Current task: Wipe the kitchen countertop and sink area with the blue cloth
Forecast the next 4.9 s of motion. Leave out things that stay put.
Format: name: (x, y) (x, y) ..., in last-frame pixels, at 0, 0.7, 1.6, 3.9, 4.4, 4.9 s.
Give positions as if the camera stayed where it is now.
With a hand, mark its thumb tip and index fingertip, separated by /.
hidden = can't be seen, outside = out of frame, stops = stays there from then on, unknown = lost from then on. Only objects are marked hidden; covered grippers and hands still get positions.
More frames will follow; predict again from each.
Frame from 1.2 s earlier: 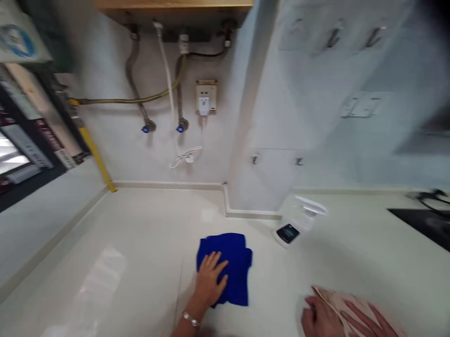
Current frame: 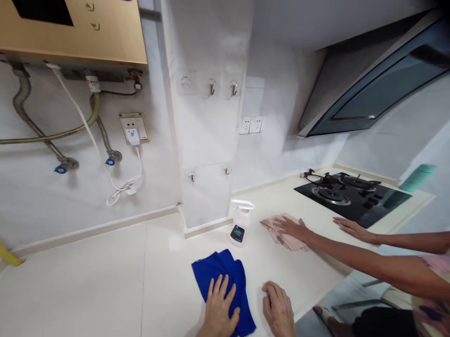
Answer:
blue cloth: (224, 288) (232, 256) (237, 254) (229, 301) (233, 302) outside
left hand: (235, 308)/(236, 283) (244, 263)/(244, 251) (247, 262)/(248, 250) unknown
right hand: (269, 297)/(263, 290) (270, 296)/(263, 288) (272, 294)/(265, 287) (219, 318)/(209, 287) (225, 329)/(217, 299) outside

